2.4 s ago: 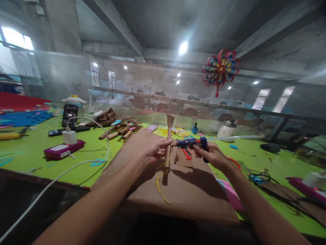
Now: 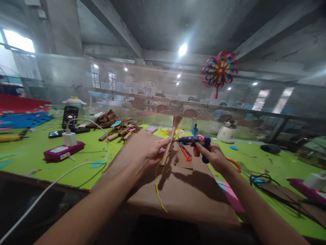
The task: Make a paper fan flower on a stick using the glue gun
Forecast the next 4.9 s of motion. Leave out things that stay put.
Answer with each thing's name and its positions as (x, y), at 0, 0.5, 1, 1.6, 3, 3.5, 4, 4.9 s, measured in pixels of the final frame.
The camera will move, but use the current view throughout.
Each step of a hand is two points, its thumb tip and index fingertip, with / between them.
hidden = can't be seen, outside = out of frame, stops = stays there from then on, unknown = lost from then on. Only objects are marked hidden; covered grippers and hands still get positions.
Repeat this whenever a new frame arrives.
folded brown paper fan with yellow string: (171, 140) (168, 138) (166, 134) (166, 132) (163, 135) (164, 135) (166, 137) (166, 134)
blue glue gun: (198, 140) (203, 138) (202, 148) (200, 159) stops
left hand: (172, 140)/(173, 142) (170, 140)/(169, 140) (169, 140)/(167, 138) (169, 140)/(169, 138) (169, 140)/(170, 141) (170, 140)/(171, 142) (174, 143)/(174, 144) (170, 142)/(173, 139)

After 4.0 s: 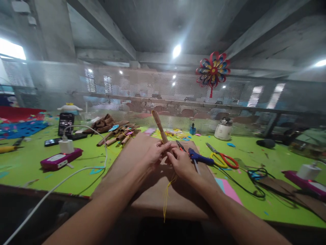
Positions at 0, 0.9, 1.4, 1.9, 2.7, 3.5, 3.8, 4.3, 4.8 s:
folded brown paper fan with yellow string: (165, 138) (164, 136) (163, 135) (164, 137) (161, 134) (161, 132) (162, 131) (152, 134) (153, 135)
right hand: (168, 153)/(166, 158) (169, 149)/(168, 157) (165, 156)/(167, 159) (166, 154)/(163, 161) (165, 153)/(163, 162) (165, 156)/(164, 156) (167, 156)/(165, 150) (162, 162)/(158, 161) (162, 161)/(159, 163)

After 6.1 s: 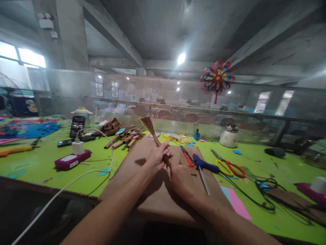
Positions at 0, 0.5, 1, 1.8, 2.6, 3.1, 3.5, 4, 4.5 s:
folded brown paper fan with yellow string: (158, 143) (160, 142) (160, 143) (157, 142) (159, 142) (160, 141) (166, 138) (167, 140) (168, 140)
left hand: (171, 141)/(168, 146) (171, 143)/(167, 149) (173, 142)/(167, 149) (169, 141)/(169, 145) (169, 139)/(170, 146) (168, 139)/(171, 144) (171, 145)/(171, 147) (173, 146)/(172, 148) (174, 147)/(171, 145)
right hand: (170, 167)/(167, 161) (164, 171)/(165, 176) (169, 169)/(164, 158) (165, 168)/(166, 169) (164, 166)/(166, 171) (164, 164)/(167, 171) (167, 160)/(168, 164) (170, 158)/(168, 166) (166, 160)/(167, 166)

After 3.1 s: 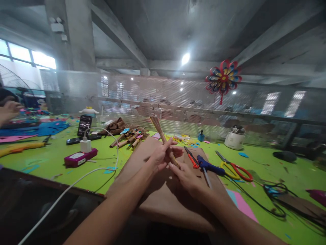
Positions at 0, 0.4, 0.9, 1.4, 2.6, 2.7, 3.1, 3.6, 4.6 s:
folded brown paper fan with yellow string: (165, 141) (170, 138) (172, 140) (173, 140) (174, 139) (174, 140) (166, 139) (165, 138) (172, 137)
left hand: (173, 139)/(176, 145) (176, 145)/(176, 147) stops
right hand: (168, 164)/(171, 171) (172, 160)/(173, 164) (175, 159)/(173, 166) (171, 160)/(171, 166) (173, 160)/(169, 168) (173, 160)/(168, 168) (172, 160)/(169, 165) (178, 162)/(176, 162) (179, 160)/(177, 162)

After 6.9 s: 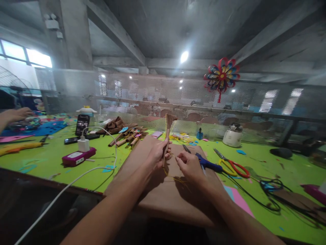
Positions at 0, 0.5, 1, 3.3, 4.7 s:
folded brown paper fan with yellow string: (167, 140) (165, 139) (186, 144) hidden (188, 145)
left hand: (170, 140)/(172, 144) (172, 142)/(170, 146) (187, 154)/(187, 157) unknown
right hand: (177, 158)/(177, 162) (176, 160)/(177, 164) (192, 140)/(194, 146) (175, 161)/(175, 169) (198, 139)/(195, 143)

